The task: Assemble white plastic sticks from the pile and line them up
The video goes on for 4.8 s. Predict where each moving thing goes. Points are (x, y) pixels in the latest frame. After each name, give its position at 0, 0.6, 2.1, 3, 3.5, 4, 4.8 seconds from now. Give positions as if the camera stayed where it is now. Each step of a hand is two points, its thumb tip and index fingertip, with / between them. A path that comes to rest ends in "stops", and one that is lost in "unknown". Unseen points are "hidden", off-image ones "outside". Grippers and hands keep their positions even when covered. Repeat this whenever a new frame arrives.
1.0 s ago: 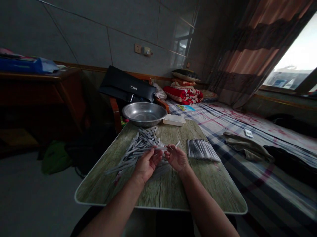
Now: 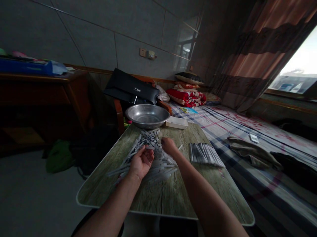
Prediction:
white plastic pen barrel: (148, 147) (150, 148) (150, 149) (151, 149) (152, 150) (147, 149) (156, 157)
left hand: (145, 147)/(146, 147) (153, 147)/(150, 147) (155, 149)/(152, 148) (155, 150)/(152, 149) (155, 150)/(152, 149) (151, 148)/(149, 148) (158, 152)/(159, 152)
right hand: (165, 145)/(161, 144) (164, 149)/(164, 147) (164, 149)/(164, 151) (164, 150)/(164, 154) (165, 148)/(164, 156) (181, 153)/(179, 153) (171, 147)/(170, 147)

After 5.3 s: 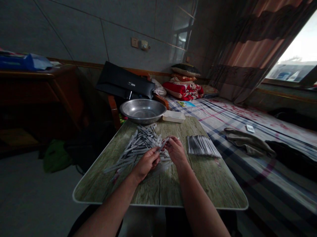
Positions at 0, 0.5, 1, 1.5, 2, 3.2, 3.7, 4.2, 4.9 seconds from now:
white plastic pen barrel: (160, 148) (161, 146) (164, 147) (163, 148) (164, 147) (213, 146) (210, 145) (211, 145) hidden
left hand: (161, 152)/(165, 151) (160, 152)/(163, 151) (162, 153)/(164, 155) (162, 153)/(166, 152) (159, 150)/(160, 154) (158, 151)/(159, 149) (157, 150)/(158, 149) (152, 147)/(153, 147) (137, 141)/(138, 139)
right hand: (170, 139)/(170, 139) (168, 140)/(168, 140) (169, 140)/(163, 146) (169, 142)/(165, 148) (170, 141)/(167, 144) (216, 147)/(216, 145) (211, 148)/(211, 148) (212, 148)/(212, 149) (158, 149)/(155, 150)

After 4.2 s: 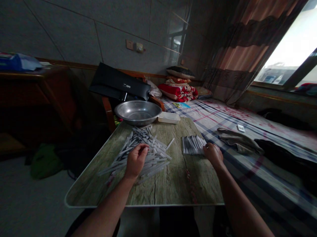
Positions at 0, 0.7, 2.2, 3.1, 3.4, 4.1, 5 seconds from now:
left hand: (147, 148)/(148, 148) (132, 143)/(133, 141) (136, 145)/(128, 144) (136, 143)/(133, 143) (129, 141)/(129, 143) stops
right hand: (205, 147)/(205, 148) (153, 150)/(150, 151) (148, 150)/(148, 149) (156, 147)/(155, 148) (154, 148)/(153, 147) (159, 149)/(159, 149) (159, 151)/(159, 150)

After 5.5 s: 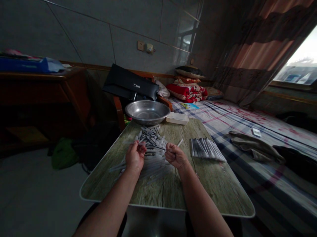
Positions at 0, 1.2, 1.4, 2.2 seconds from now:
white plastic pen barrel: (141, 140) (141, 142) (153, 147) (128, 142)
left hand: (137, 140)/(138, 142) (147, 141)/(146, 143) (157, 147)/(154, 147) (133, 139)/(134, 141)
right hand: (170, 151)/(169, 150) (167, 148)/(168, 148) (164, 149)/(163, 149) (169, 149)/(164, 146)

